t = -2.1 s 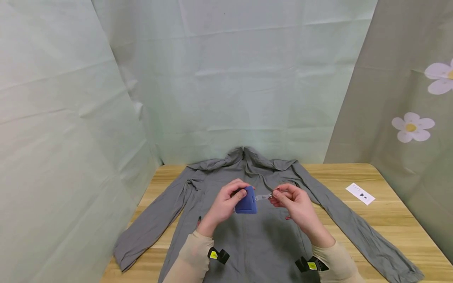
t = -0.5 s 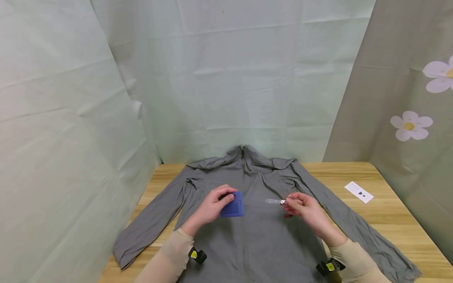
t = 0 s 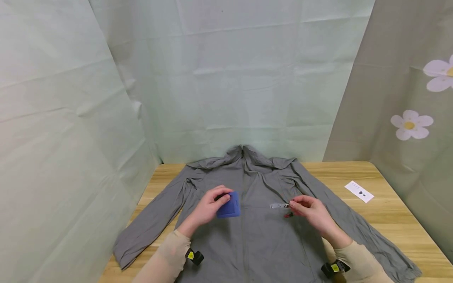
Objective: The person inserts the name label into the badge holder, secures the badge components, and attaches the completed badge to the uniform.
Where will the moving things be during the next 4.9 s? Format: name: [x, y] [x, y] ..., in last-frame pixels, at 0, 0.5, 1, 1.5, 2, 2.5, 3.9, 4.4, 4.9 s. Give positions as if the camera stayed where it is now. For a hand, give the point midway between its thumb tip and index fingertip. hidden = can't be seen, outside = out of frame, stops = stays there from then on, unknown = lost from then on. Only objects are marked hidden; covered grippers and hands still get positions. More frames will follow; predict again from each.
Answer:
metal badge clip with clear strap: [285, 206] [280, 216] stops
blue badge holder window frame: [228, 205] [228, 206] [228, 207] [229, 206] [229, 205] [229, 205] [231, 205] [239, 205] [246, 206]
blue badge holder back plate: [228, 205] [228, 206] [228, 207] [229, 206] [229, 205] [229, 205] [231, 205] [239, 205] [246, 206]
left hand: [225, 196] [225, 196] [226, 197] [226, 196] [226, 196] [226, 196] [228, 195] [237, 194] [243, 196]
right hand: [283, 205] [278, 214] [277, 215] [278, 216] [277, 216] [278, 216] [280, 208] [264, 205] [250, 207]

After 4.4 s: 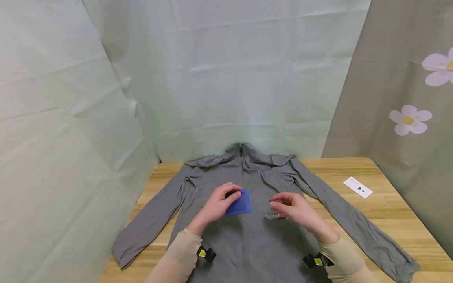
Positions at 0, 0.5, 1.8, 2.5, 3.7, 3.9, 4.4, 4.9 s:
blue badge holder window frame: [238, 203] [245, 204] [256, 196] [255, 204] [257, 206] [257, 206] [253, 203] [253, 203]
blue badge holder back plate: [238, 203] [245, 204] [256, 196] [255, 204] [257, 206] [257, 206] [253, 203] [253, 203]
left hand: [236, 193] [242, 194] [231, 189] [231, 201] [239, 203] [239, 203] [236, 202] [236, 202]
right hand: [263, 203] [249, 205] [261, 200] [261, 201] [262, 203] [263, 201] [264, 195] [260, 201]

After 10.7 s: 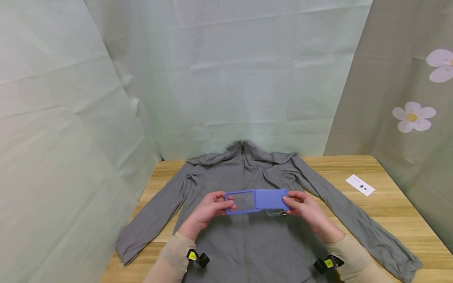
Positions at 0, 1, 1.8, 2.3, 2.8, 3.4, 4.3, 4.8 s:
blue badge holder back plate: [272, 200] [277, 222] [281, 228] stops
right hand: [277, 199] [279, 220] [284, 227] [285, 225] [286, 224] [287, 220] [336, 193] [354, 184]

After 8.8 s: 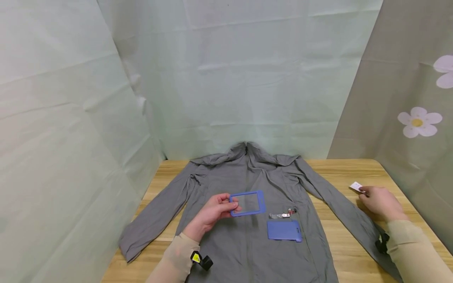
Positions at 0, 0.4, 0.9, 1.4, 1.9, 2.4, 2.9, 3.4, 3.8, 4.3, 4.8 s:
blue badge holder window frame: [247, 204] [247, 203] [247, 203] [247, 203] [246, 202] [246, 200] [248, 198] [251, 196] [254, 194] [261, 189] [263, 191]
white paper name label: [359, 189] [360, 190] [363, 190] [363, 189] [359, 186] [345, 182] [326, 178] [309, 176] [307, 176] [304, 178] [293, 185]
left hand: [230, 205] [230, 205] [229, 205] [229, 204] [228, 204] [228, 202] [230, 199] [233, 198] [236, 196] [244, 191] [245, 194]
right hand: [355, 193] [359, 195] [364, 192] [365, 191] [354, 186] [341, 184] [323, 180] [308, 177] [306, 176] [303, 179] [293, 183]

